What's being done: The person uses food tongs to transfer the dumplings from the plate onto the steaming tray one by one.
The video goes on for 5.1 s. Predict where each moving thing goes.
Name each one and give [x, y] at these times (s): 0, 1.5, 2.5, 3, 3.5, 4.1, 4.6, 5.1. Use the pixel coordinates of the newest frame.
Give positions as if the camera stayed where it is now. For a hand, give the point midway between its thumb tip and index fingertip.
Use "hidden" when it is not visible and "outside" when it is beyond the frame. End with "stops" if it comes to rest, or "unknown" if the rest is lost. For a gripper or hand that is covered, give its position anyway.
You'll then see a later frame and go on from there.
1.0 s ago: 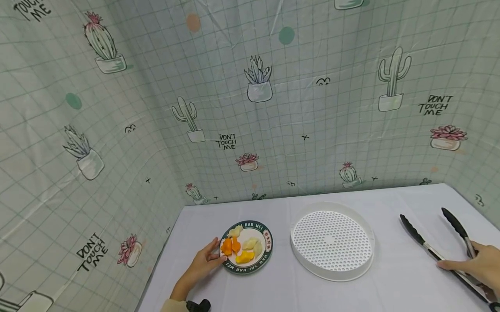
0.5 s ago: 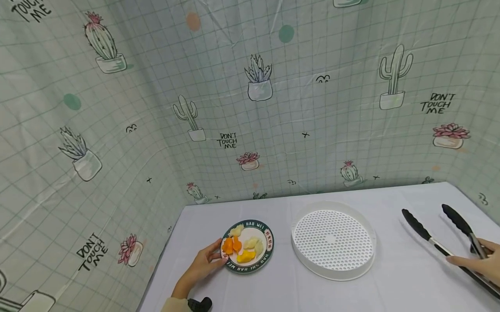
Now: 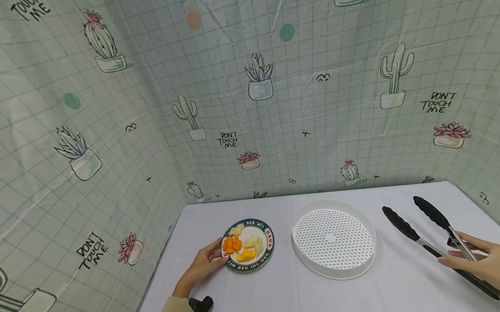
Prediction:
black and steel food tongs: [443, 244] [359, 246] [312, 246] [291, 257] [289, 258] [285, 257] stops
right hand: [450, 244] [358, 241] [307, 239] [291, 252] [287, 253] [283, 253] stops

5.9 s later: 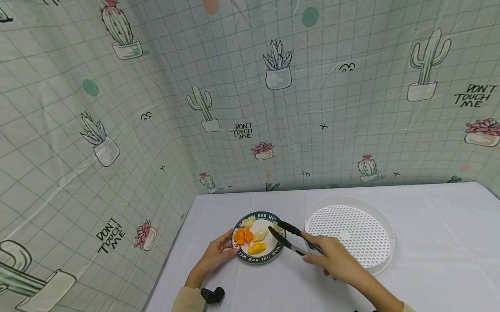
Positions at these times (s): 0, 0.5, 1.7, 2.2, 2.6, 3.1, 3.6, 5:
black and steel food tongs: [305, 248] [327, 234] [366, 223] [364, 221] [363, 220] [365, 220] [359, 224] [303, 250]
pale white dumpling: [277, 229] [295, 213] [336, 203] [335, 204] stops
right hand: [301, 242] [323, 231] [361, 220] [359, 218] [358, 217] [360, 216] [351, 218] [296, 246]

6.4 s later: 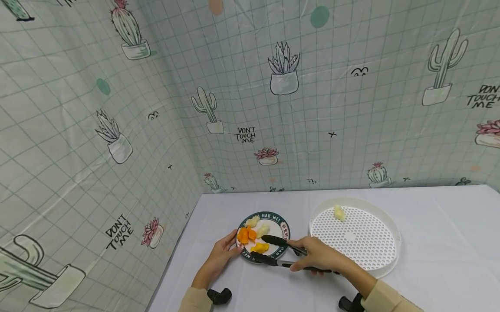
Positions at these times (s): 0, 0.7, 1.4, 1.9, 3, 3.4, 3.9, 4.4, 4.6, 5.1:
black and steel food tongs: [294, 258] [292, 260] [292, 260] [293, 260] [315, 246] [339, 245] [353, 253] [352, 252] [352, 251] [355, 247]
yellow dumpling: [260, 248] [260, 248] [264, 249] [268, 248] [286, 228] [308, 224] [324, 231] [325, 233] [325, 233] [323, 238]
right hand: [288, 253] [286, 256] [287, 255] [288, 257] [309, 241] [332, 239] [346, 248] [345, 247] [346, 246] [348, 241]

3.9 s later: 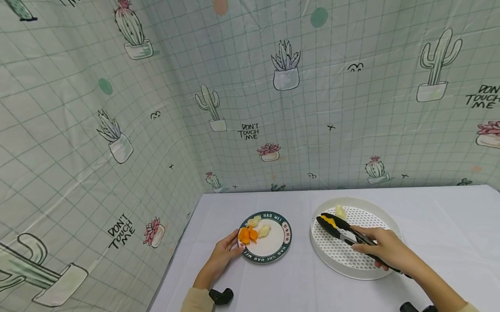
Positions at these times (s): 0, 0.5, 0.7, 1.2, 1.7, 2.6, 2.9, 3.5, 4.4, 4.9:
black and steel food tongs: [357, 240] [355, 239] [355, 238] [359, 234] [347, 232] [298, 240] [294, 243] [290, 246] [291, 248] [297, 246]
right hand: [350, 235] [349, 235] [350, 234] [352, 229] [340, 225] [294, 236] [290, 238] [287, 242] [288, 243] [293, 241]

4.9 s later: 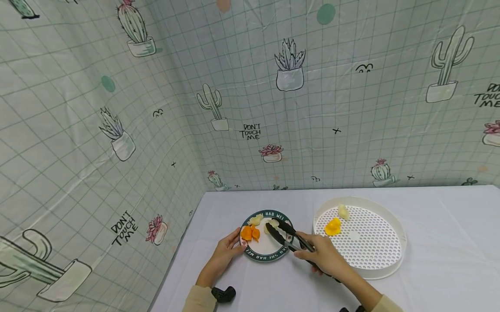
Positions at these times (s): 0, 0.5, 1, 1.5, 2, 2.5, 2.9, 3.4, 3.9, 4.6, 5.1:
black and steel food tongs: [299, 245] [300, 248] [297, 250] [299, 250] [304, 250] [321, 247] [340, 245] [369, 244] [384, 246] [382, 243] [383, 242]
pale white dumpling: [273, 224] [274, 227] [272, 230] [277, 234] [280, 231] [290, 225] [308, 219] [337, 215] [357, 217] [360, 221] [361, 220]
right hand: [295, 240] [296, 243] [295, 246] [295, 246] [300, 245] [315, 243] [335, 239] [361, 237] [379, 239] stops

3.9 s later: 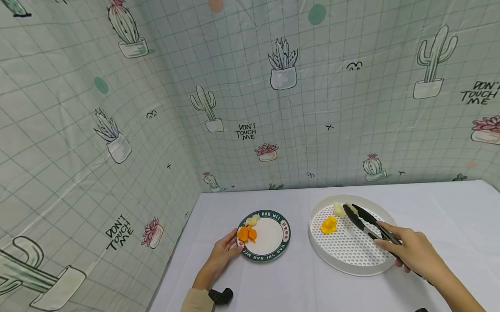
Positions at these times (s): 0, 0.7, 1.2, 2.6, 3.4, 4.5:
black and steel food tongs: [380, 236] [377, 233] [378, 232] [340, 234] [287, 254] [280, 253]
pale white dumpling: [352, 210] [355, 213] [356, 212] [354, 220] stops
right hand: [374, 229] [374, 229] [375, 229] [333, 227] [285, 249] [279, 249]

